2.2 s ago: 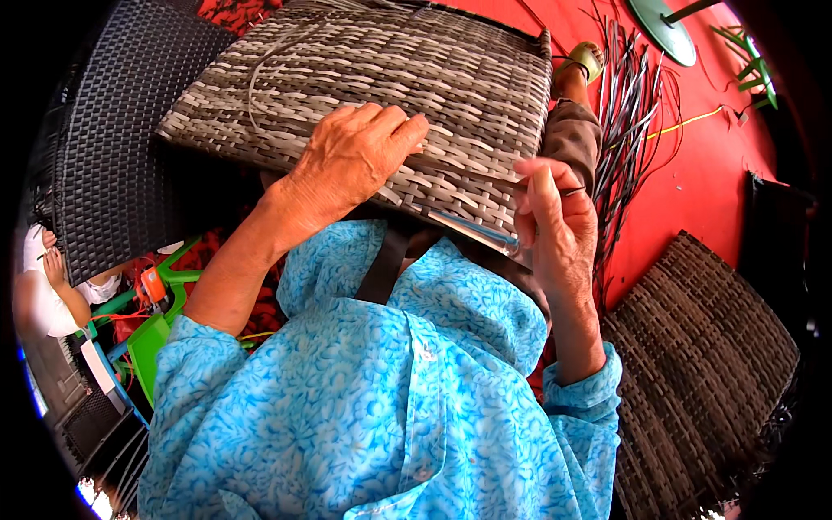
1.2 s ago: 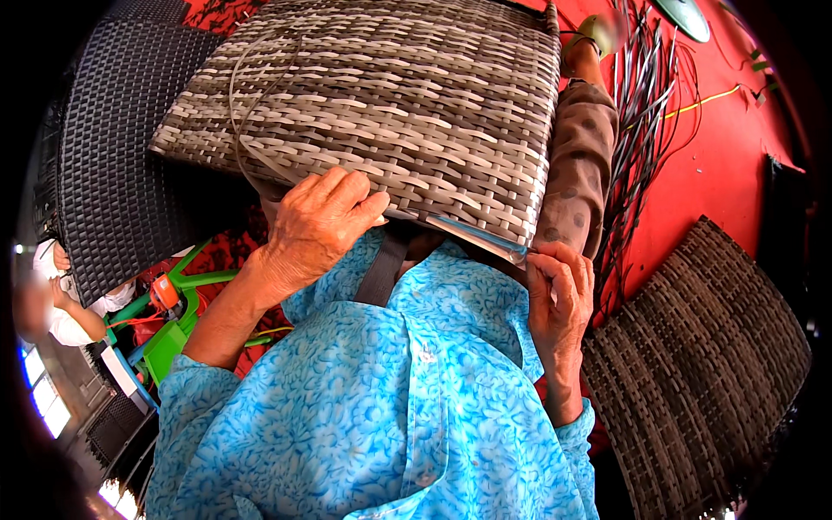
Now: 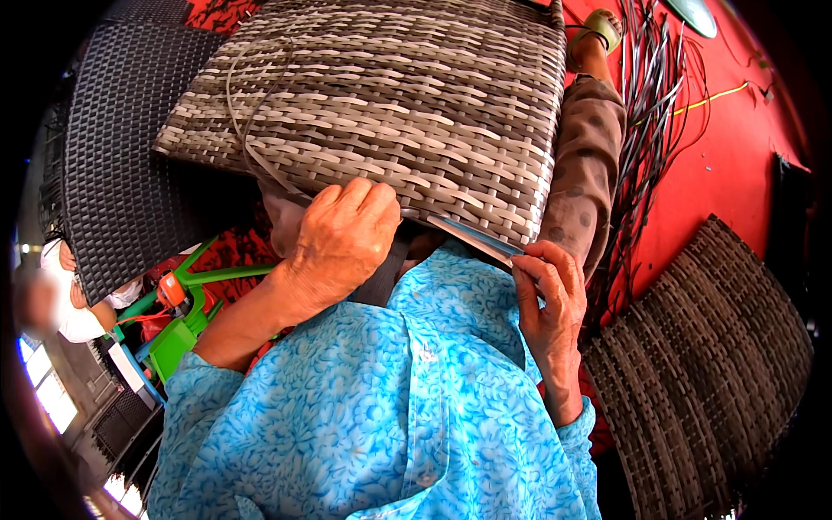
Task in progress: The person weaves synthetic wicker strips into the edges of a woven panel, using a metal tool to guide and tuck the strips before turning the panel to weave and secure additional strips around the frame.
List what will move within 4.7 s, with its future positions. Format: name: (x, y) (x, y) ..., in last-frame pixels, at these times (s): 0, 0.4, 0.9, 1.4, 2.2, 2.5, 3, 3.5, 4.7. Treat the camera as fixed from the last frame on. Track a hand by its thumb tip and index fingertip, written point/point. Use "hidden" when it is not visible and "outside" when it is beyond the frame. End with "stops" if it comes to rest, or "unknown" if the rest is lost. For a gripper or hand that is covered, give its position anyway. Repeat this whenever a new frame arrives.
pointed metal weaving tool: (486, 242) (490, 244) (506, 259) (555, 279) (543, 294) (531, 291) (545, 294) (534, 301) (512, 296)
long grey wicker strip: (238, 127) (237, 123) (263, 114) (320, 94) (361, 80) (368, 89) (348, 92) (374, 104) (385, 101)
left hand: (386, 219)/(389, 202) (393, 202)/(388, 194) (426, 216)/(432, 199) (433, 220)/(438, 219) (473, 146)/(468, 147) (464, 166)/(470, 184) (480, 223)/(473, 211) (465, 221)/(470, 214) (460, 222)/(473, 213)
right hand: (518, 267)/(521, 255) (524, 261)/(529, 243) (547, 280)/(550, 270) (598, 307)/(600, 298) (578, 333)/(581, 304) (565, 326)/(569, 304) (579, 333)/(583, 305) (559, 337)/(563, 310) (527, 351)/(532, 309)

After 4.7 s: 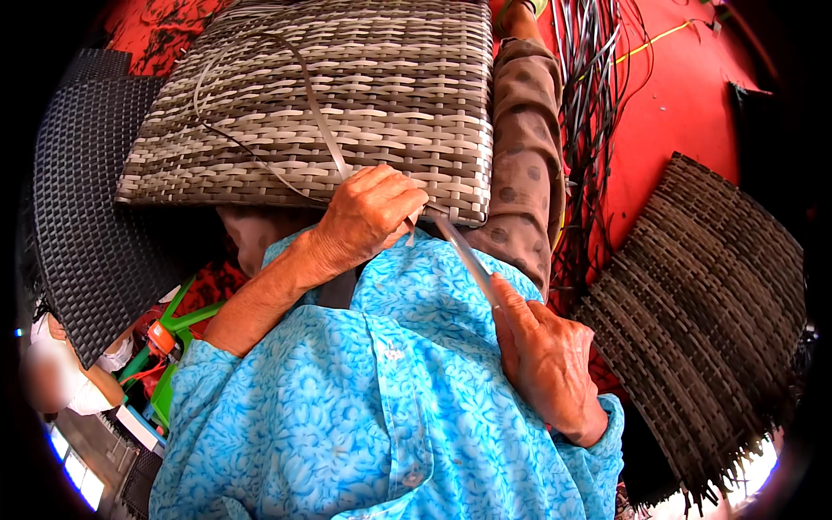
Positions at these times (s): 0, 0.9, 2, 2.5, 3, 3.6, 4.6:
pointed metal weaving tool: (473, 265) (484, 259) (502, 236) (504, 216) (469, 207) stops
long grey wicker strip: (316, 107) (323, 108) (331, 106) (340, 107) (354, 103) (353, 100) (289, 115)
left hand: (411, 206)/(421, 194) (420, 196)/(422, 191) (427, 190)/(426, 188) (427, 181)/(426, 179) (428, 188)/(430, 172) (422, 205)/(413, 212) (403, 208)/(384, 207)
right hand: (505, 319)/(500, 275) (506, 303)/(514, 272) (533, 272)/(532, 240) (534, 231)/(529, 205) (499, 206)/(509, 198) (496, 203)/(507, 197) (492, 205)/(506, 201)

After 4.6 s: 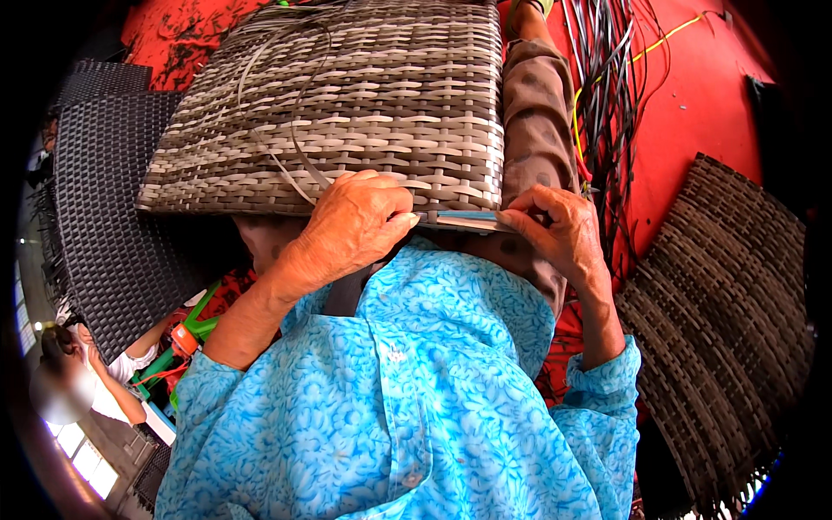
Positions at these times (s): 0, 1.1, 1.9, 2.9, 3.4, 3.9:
grey-brown woven wicker panel: (341, 107) (342, 107) (347, 105) (345, 101) (360, 100) (364, 101)
pointed metal weaving tool: (478, 221) (538, 258) (558, 270) (549, 273) (532, 283) (532, 285)
long grey wicker strip: (294, 127) (337, 123) (345, 120) (343, 123) (357, 133) (375, 140)
left hand: (411, 218)/(392, 217) (441, 227)/(456, 210) (498, 210)/(492, 203) (466, 216)/(463, 202) (457, 215)/(446, 204) (457, 218)/(449, 205)
right hand: (503, 214)/(518, 209) (578, 267)/(590, 270) (568, 296)/(578, 275) (570, 307)/(578, 278) (544, 313)/(553, 281) (542, 316)/(556, 286)

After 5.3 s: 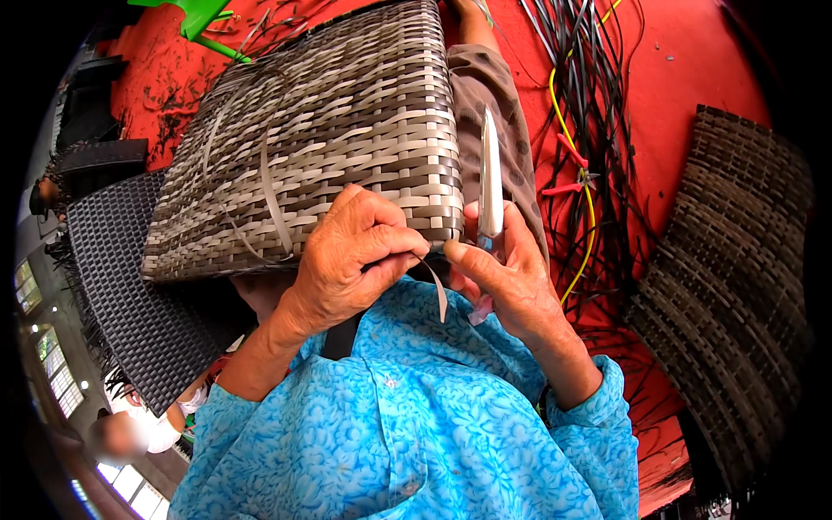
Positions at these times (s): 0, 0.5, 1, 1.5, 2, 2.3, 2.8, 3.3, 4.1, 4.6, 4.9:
grey-brown woven wicker panel: (320, 146) (319, 149) (302, 147) (305, 141) (300, 148) (298, 148) (294, 151) (290, 153) (289, 149) (289, 149) (301, 143)
pointed metal weaving tool: (490, 192) (492, 176) (497, 183) (487, 180) (518, 268) (514, 260) (503, 266) (505, 250) (513, 216) (497, 212) (492, 212)
left hand: (404, 258)/(421, 244) (414, 254)/(425, 243) (419, 245)/(419, 230) (407, 247)/(420, 237) (409, 246)/(424, 237) (413, 248)/(427, 237) (416, 252)/(429, 239) (416, 255)/(424, 239) (390, 255)/(401, 241) (392, 251)/(403, 239) (418, 246)/(414, 236)
right hand: (448, 241)/(465, 211) (457, 238)/(468, 212) (454, 222)/(471, 212) (483, 234)/(483, 204) (577, 313)/(557, 279) (581, 310)/(550, 272) (559, 334)/(541, 288) (563, 296)/(540, 266) (555, 228)/(536, 217) (551, 213)/(525, 208) (548, 221)/(524, 213)

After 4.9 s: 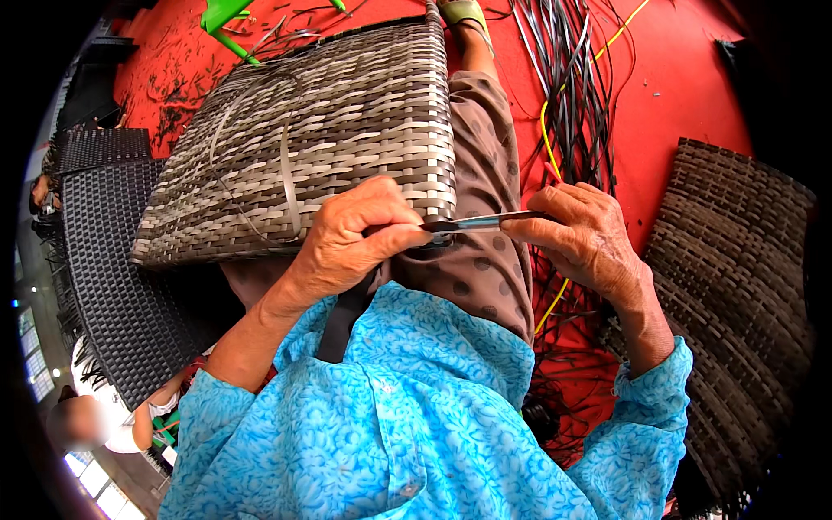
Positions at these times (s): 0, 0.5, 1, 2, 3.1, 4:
pointed metal weaving tool: (486, 221) (490, 220) (488, 222) (489, 223) (489, 225) (487, 245)
long grey wicker strip: (285, 161) (218, 176) (288, 156) (290, 157) (289, 165) (292, 164)
left hand: (423, 243)/(418, 235) (419, 193)/(403, 224) (390, 237)/(361, 241) (389, 234)/(366, 240) (408, 234)/(387, 238) (411, 236)/(404, 222)
right hand: (535, 231)/(515, 222) (534, 236)/(513, 227) (533, 238)/(513, 229) (537, 243)/(516, 231) (543, 251)/(519, 237) (461, 238)/(468, 227)

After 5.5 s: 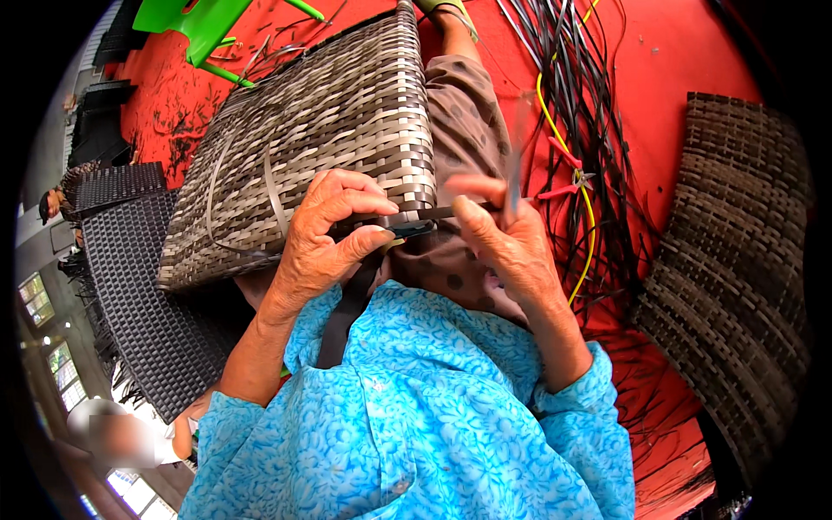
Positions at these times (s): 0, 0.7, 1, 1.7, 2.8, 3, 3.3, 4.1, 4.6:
grey-brown woven wicker panel: (317, 148) (316, 146) (295, 157) (259, 171) (241, 196) (223, 207) (224, 200) (235, 182) (233, 189)
pointed metal weaving tool: (515, 177) (562, 184) (714, 220) (519, 169) (700, 201) (648, 185) (504, 161) (679, 165) (702, 191)
long grey wicker strip: (270, 182) (271, 186) (278, 187) (270, 185) (335, 168) (259, 197) (228, 263) (282, 225) (625, 197)
left hand: (392, 235)/(389, 210) (401, 234)/(382, 206) (401, 238)/(386, 199) (392, 251)/(383, 208) (248, 240)/(215, 215) (242, 242)/(208, 213) (218, 328)/(204, 319) (256, 159)/(303, 194) (273, 177)/(302, 196)
right hand: (457, 193)/(455, 195) (500, 207)/(503, 232) (669, 209)/(670, 232) (482, 202)/(479, 192) (717, 199)/(713, 198) (660, 169)/(650, 150) (485, 190)/(495, 196) (626, 159)/(623, 168) (714, 174)/(713, 178)

